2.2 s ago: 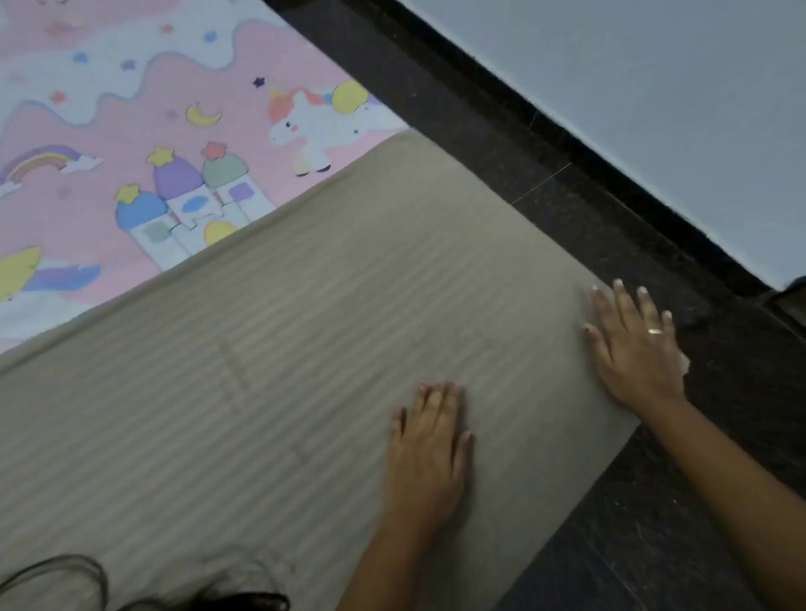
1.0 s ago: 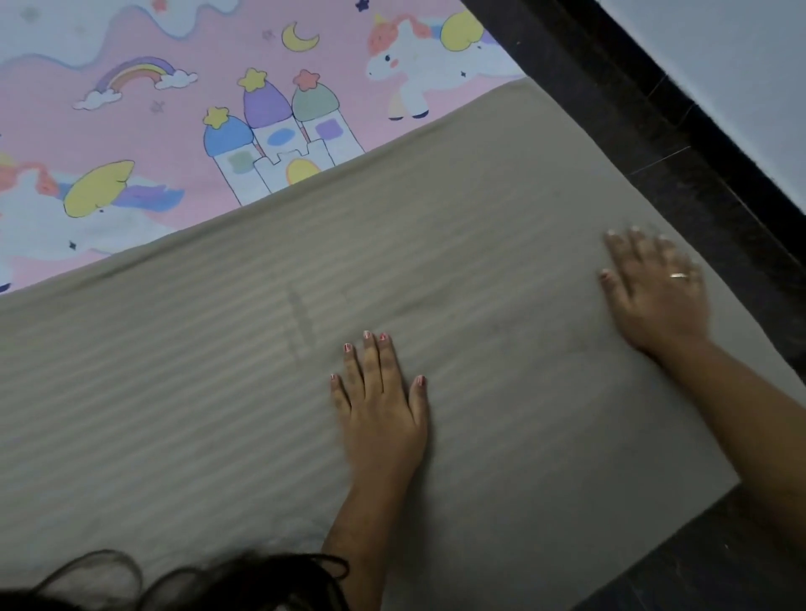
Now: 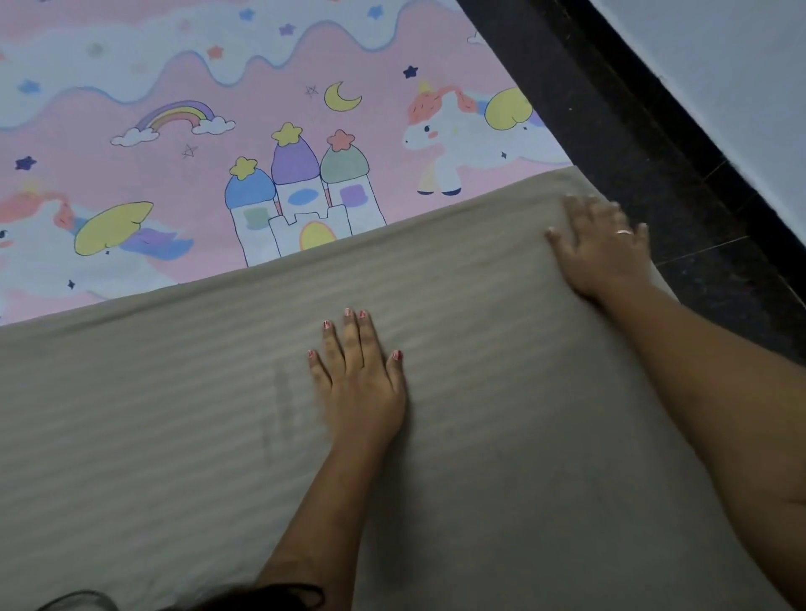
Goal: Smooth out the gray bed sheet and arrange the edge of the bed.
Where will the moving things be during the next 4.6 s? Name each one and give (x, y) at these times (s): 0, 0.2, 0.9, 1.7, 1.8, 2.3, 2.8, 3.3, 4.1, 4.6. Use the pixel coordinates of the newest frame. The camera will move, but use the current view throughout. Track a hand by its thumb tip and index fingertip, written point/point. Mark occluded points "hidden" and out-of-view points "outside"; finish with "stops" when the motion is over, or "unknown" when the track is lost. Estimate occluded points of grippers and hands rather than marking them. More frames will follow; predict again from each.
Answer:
left hand: (394, 350)/(358, 312) (396, 351)/(358, 312) (440, 416)/(407, 354) (474, 507)/(447, 438) (475, 515)/(447, 429) (475, 523)/(448, 431) (482, 530)/(449, 431) (473, 538)/(452, 436) outside/(281, 599) unknown
right hand: (553, 232)/(572, 200) (538, 249)/(558, 214) (603, 399)/(623, 354) (601, 561)/(603, 495) (632, 552)/(636, 486) (590, 565)/(589, 497) (735, 526)/(755, 479) (536, 512)/(539, 459) (448, 609)/(500, 531) unknown

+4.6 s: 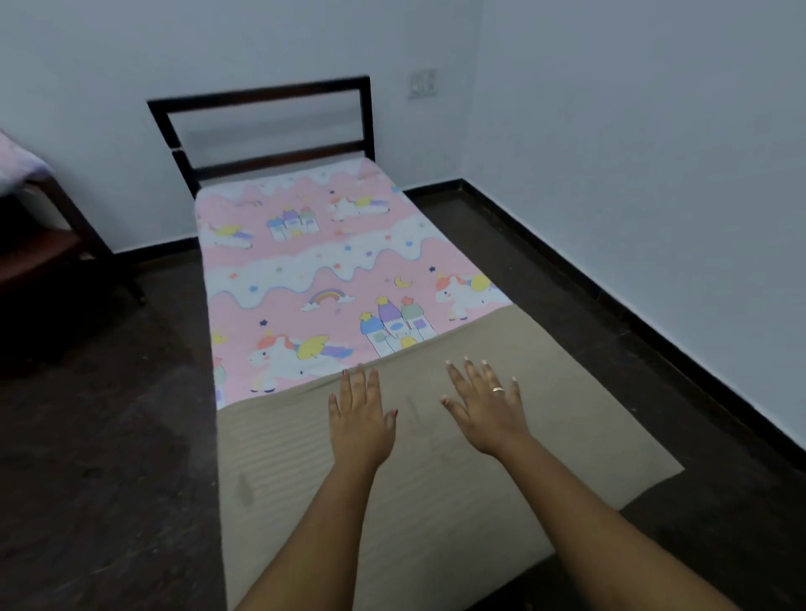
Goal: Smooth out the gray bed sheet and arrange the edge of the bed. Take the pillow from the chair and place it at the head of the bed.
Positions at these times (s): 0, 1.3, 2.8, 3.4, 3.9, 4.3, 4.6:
left hand: (392, 402)/(368, 363) (40, 600)/outside outside outside outside outside outside
right hand: (445, 393)/(450, 357) (125, 594)/(150, 473) outside outside outside outside outside

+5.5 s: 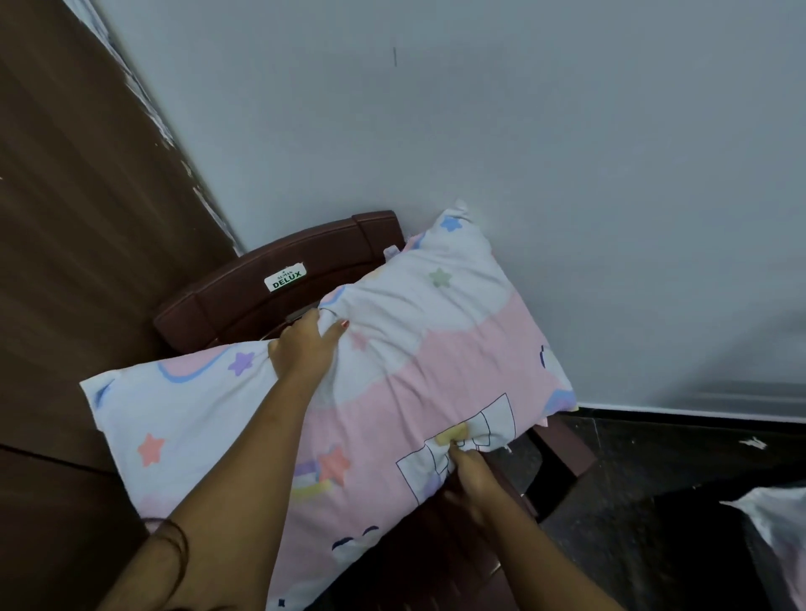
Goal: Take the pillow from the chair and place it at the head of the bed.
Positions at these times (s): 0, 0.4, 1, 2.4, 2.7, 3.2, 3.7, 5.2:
pink and white patterned pillow: (353, 397) (430, 426) outside outside outside outside outside outside
left hand: (341, 315)/(321, 320) (424, 302)/(405, 306) outside outside outside outside outside outside
right hand: (449, 447)/(435, 451) (576, 454)/(556, 447) outside unknown

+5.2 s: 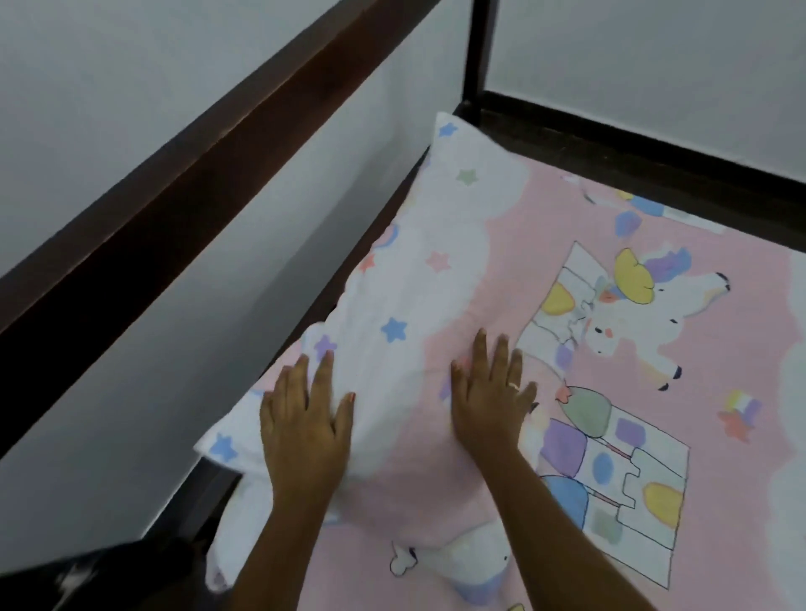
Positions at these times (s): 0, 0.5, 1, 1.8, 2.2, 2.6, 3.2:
left hand: (347, 393)/(322, 359) outside/(231, 609) (244, 551)/(255, 541) (242, 561)/(236, 554) (257, 534)/(256, 539) (224, 582)/(223, 559) (225, 587)/(235, 550)
right hand: (457, 361)/(481, 335) (307, 569)/(322, 500) outside outside outside (232, 546)/(224, 505) (207, 595)/(206, 546)

